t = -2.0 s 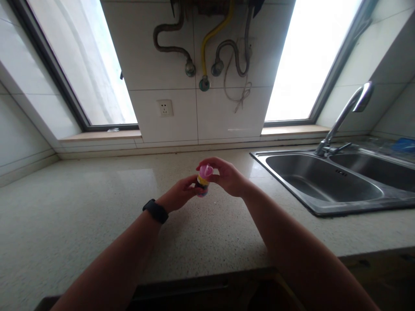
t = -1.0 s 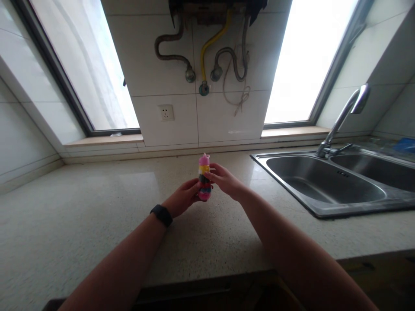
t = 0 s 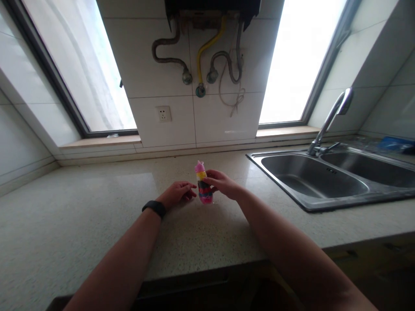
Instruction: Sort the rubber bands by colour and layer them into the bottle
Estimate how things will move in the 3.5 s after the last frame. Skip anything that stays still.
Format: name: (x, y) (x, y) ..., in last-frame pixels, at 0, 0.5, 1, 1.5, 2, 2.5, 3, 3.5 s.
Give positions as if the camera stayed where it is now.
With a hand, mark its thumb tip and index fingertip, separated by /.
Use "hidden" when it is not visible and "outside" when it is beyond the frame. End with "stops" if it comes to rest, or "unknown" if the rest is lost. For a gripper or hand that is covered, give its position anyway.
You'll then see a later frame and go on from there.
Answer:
small bottle of layered coloured rubber bands: (204, 184) (259, 171) stops
right hand: (204, 178)/(201, 176) (259, 171)/(261, 165) (257, 185)/(258, 174) unknown

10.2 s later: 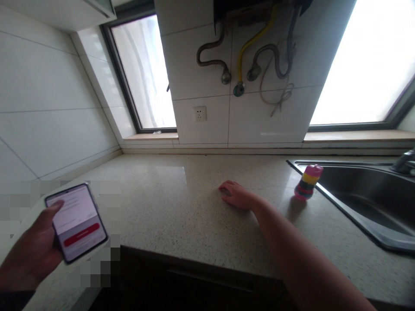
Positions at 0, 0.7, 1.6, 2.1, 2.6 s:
smartphone: (77, 222) (80, 222) (86, 224) (83, 220) (77, 216)
left hand: (71, 208)/(78, 197) (74, 206)/(82, 195) (90, 212)/(93, 203) (73, 214)/(84, 200) (63, 209)/(78, 197)

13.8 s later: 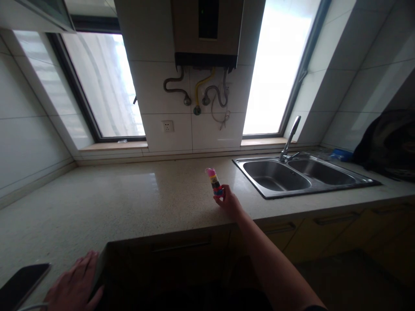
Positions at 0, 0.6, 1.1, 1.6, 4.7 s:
right hand: (216, 197)/(220, 190) (215, 198)/(219, 189) (215, 198)/(218, 189) (215, 197)/(219, 188) (202, 179)/(203, 174)

